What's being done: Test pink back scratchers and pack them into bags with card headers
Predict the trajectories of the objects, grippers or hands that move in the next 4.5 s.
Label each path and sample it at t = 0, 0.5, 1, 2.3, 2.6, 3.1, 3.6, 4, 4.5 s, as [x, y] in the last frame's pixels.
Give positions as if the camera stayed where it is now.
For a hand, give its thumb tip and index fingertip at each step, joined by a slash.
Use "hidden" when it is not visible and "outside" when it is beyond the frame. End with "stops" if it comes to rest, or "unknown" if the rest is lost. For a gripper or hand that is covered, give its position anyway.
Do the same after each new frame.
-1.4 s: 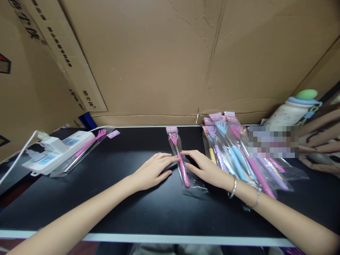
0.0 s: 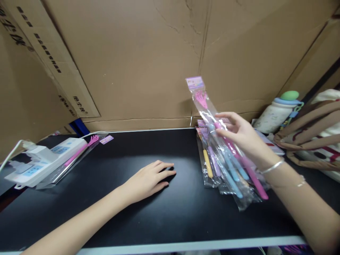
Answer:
bagged pink back scratcher: [219, 130] [241, 148] [238, 145] stops
pink back scratcher handle: [76, 154] [76, 154] [76, 154] [105, 152] [131, 150] [158, 150] [154, 155] [152, 158] [151, 162]
telescopic metal rod with pink claw: [79, 157] [79, 157] [79, 157] [112, 149] [137, 147] [164, 148] [162, 153] [162, 157] [160, 159]
empty clear plastic bag: [73, 164] [73, 164] [73, 164] [101, 157] [127, 156] [153, 154] [159, 157] [158, 162] [163, 169]
pink-purple card header: [106, 140] [106, 140] [106, 140] [131, 143] [153, 143] [180, 151] [181, 152] [183, 156] [186, 151]
left hand: [167, 182]/[176, 173] [166, 179]/[175, 174] [154, 162]/[159, 160] [120, 163]/[120, 152] [145, 162]/[145, 152] [164, 165]/[169, 157] [154, 159]/[154, 154] [154, 163]/[151, 159] [154, 164]/[154, 160]
right hand: [216, 129]/[216, 117] [237, 137]/[233, 133] [231, 134]/[233, 132] [216, 135]/[214, 133] [214, 137]/[212, 136] [205, 144]/[203, 143] [190, 161]/[182, 153] [188, 167]/[181, 158] [190, 163]/[184, 153]

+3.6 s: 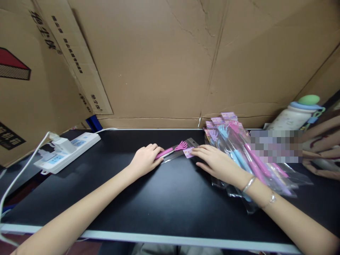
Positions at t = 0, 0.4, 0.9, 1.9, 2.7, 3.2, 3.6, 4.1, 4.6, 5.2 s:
pink back scratcher handle: [164, 153] [162, 156] [160, 160] [165, 160] [165, 157] [171, 161] [171, 162] [168, 156] [172, 155] [171, 155]
telescopic metal rod with pink claw: [171, 152] [170, 156] [169, 158] [166, 167] [178, 160] [196, 143] [204, 143] [199, 145] [201, 145] [211, 133]
empty clear plastic bag: [169, 156] [169, 160] [173, 167] stops
pink-purple card header: [190, 152] [191, 156] [195, 152] [203, 155] stops
left hand: [162, 158]/[163, 152] [162, 161]/[160, 157] [162, 162]/[162, 158] [169, 162]/[172, 158] [169, 160]/[172, 155] [174, 165]/[177, 160] [173, 165]/[177, 161] [170, 155]/[168, 155] [171, 159]/[172, 154] [170, 159]/[173, 158]
right hand: [197, 162]/[190, 154] [195, 167]/[189, 158] [197, 164]/[192, 154] [176, 177]/[172, 178] [182, 167]/[182, 164] [190, 149]/[190, 148] [192, 148]/[196, 149] [189, 150]/[193, 152] [192, 147]/[195, 150] [198, 139]/[200, 141]

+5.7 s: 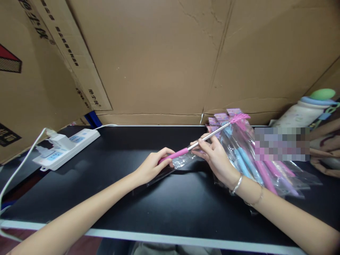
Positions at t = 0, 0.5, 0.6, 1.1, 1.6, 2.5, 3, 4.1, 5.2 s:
pink back scratcher handle: [174, 154] [175, 156] [175, 156] [175, 156] [172, 154] [165, 150] [167, 152] [175, 160] [175, 152]
telescopic metal rod with pink claw: [216, 132] [216, 133] [215, 133] [217, 132] [221, 132] [211, 131] [210, 135] [211, 145] [217, 133]
left hand: [172, 159]/[176, 157] [172, 158]/[178, 160] [172, 157]/[179, 159] [170, 158]/[175, 164] [171, 158]/[170, 159] [165, 153]/[163, 154] [166, 155]/[163, 155] [173, 162]/[170, 168] [169, 156]/[168, 156]
right hand: [199, 139]/[202, 140] [198, 140]/[202, 139] [198, 140]/[202, 139] [197, 140]/[202, 140] [199, 138]/[200, 141] [212, 126]/[211, 130] [211, 129]/[211, 133] [206, 140]/[205, 146] [210, 130]/[205, 135]

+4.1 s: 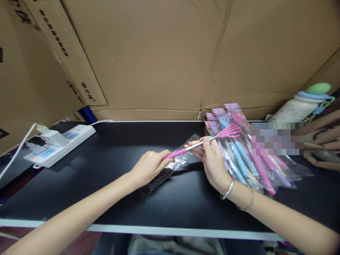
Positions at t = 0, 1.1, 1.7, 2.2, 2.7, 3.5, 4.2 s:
pink back scratcher handle: [173, 154] [173, 147] [199, 148] [199, 150] [215, 139] [287, 117] [284, 118]
telescopic metal rod with pink claw: [209, 140] [216, 127] [209, 102] [167, 148] [170, 138] [189, 119] [188, 118]
left hand: [172, 157]/[168, 163] [167, 151]/[166, 151] [170, 156]/[170, 157] [163, 148]/[169, 144] [151, 136]/[151, 138] [120, 117]/[121, 119] [122, 120]/[122, 118]
right hand: [205, 135]/[203, 140] [209, 124]/[203, 129] [197, 132]/[197, 138] [187, 151]/[192, 150] [202, 139]/[203, 140] [268, 115]/[267, 114] [262, 118]/[264, 118]

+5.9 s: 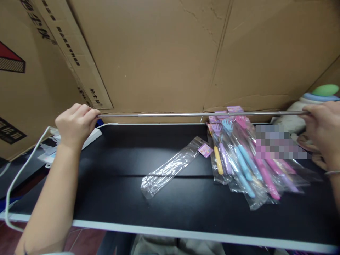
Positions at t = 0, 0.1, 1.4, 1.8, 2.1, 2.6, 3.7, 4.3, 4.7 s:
pink back scratcher handle: [321, 113] [315, 113] [221, 153] [221, 157] [267, 125] [313, 116] [296, 127] [239, 155] [231, 160]
telescopic metal rod with pink claw: [194, 114] [194, 114] [181, 151] [183, 154] [189, 125] [193, 116] [194, 127] [187, 155] [186, 157]
left hand: [98, 114]/[97, 115] [103, 115]/[103, 115] [175, 150]/[170, 153] [176, 152]/[168, 154] [141, 127]/[133, 129] [104, 115]/[101, 118] [131, 128]/[128, 128] [173, 154]/[170, 158] [177, 156]/[173, 157]
right hand: [296, 112]/[302, 112] [290, 113]/[296, 112] [216, 150]/[202, 148] [210, 151]/[205, 151] [249, 124]/[251, 122] [293, 114]/[297, 114] [266, 123]/[276, 129] [213, 153]/[214, 155] [202, 158]/[207, 159]

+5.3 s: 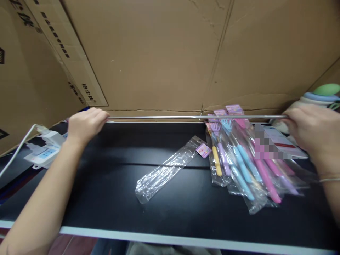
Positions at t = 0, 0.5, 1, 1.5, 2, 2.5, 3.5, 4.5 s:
pink back scratcher handle: [304, 118] [307, 116] [287, 126] [239, 152] [227, 166] [266, 135] [322, 115] [275, 133]
telescopic metal rod with pink claw: [190, 117] [186, 114] [184, 123] [181, 149] [185, 164] [186, 133] [195, 115] [185, 130]
left hand: [108, 117]/[106, 118] [96, 111]/[97, 108] [115, 119]/[117, 116] [159, 144]/[165, 147] [180, 165]/[180, 164] [142, 131]/[144, 130] [97, 111]/[103, 113] [131, 127]/[131, 129]
right hand: [277, 117]/[285, 117] [283, 116]/[287, 115] [261, 123]/[265, 121] [217, 147]/[219, 149] [197, 166]/[201, 165] unknown

